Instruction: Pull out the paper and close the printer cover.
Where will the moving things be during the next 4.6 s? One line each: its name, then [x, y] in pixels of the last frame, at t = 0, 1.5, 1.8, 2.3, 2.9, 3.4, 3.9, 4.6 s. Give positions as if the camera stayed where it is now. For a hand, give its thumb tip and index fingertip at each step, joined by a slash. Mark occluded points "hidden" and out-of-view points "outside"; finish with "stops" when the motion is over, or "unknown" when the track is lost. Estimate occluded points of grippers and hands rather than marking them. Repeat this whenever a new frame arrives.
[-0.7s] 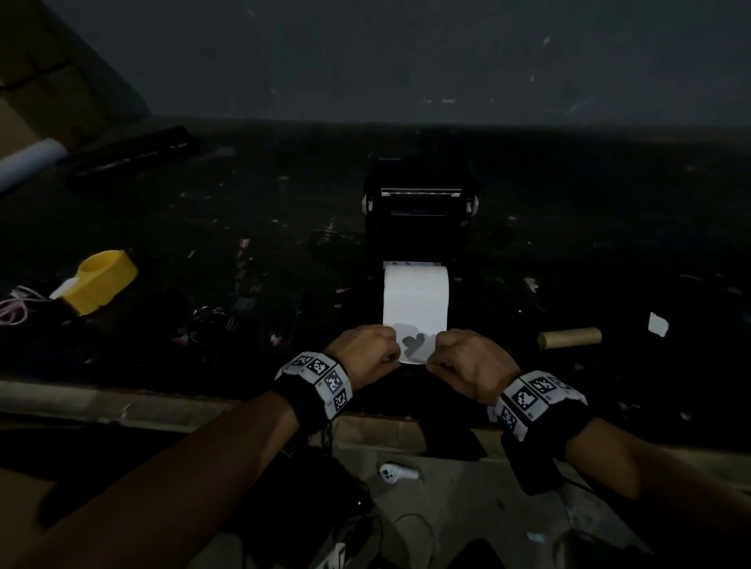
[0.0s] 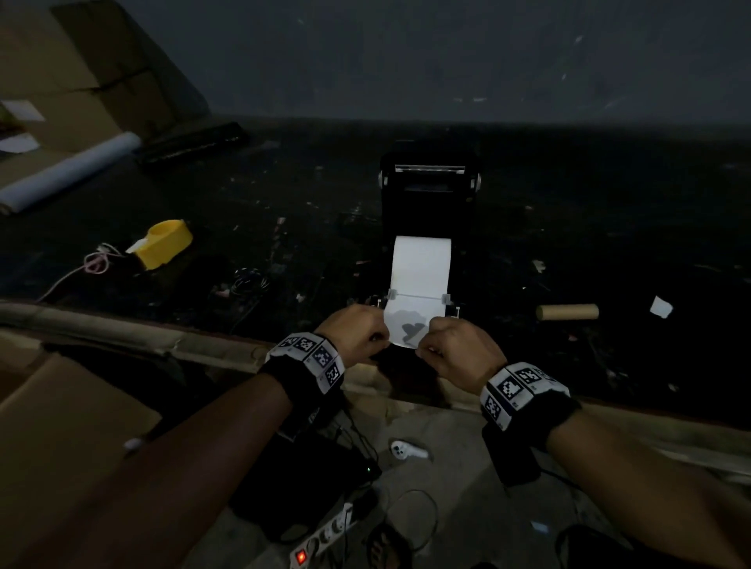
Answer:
white label paper: [417, 305] [419, 347] stops
black printer cover: [429, 182] [427, 170] [428, 188] [421, 254] [421, 265] stops
left hand: [385, 340]/[383, 342] [394, 147]/[388, 174] [391, 166]/[382, 187] [393, 283]/[380, 268] [391, 294]/[371, 264] [389, 296]/[368, 266] [402, 283]/[383, 257] [398, 284]/[380, 257]
right hand: [420, 351]/[426, 356] [450, 147]/[477, 153] [451, 181]/[475, 168] [444, 294]/[466, 270] [445, 304]/[474, 271] [445, 307]/[474, 273] [438, 293]/[467, 259] [433, 301]/[464, 262]

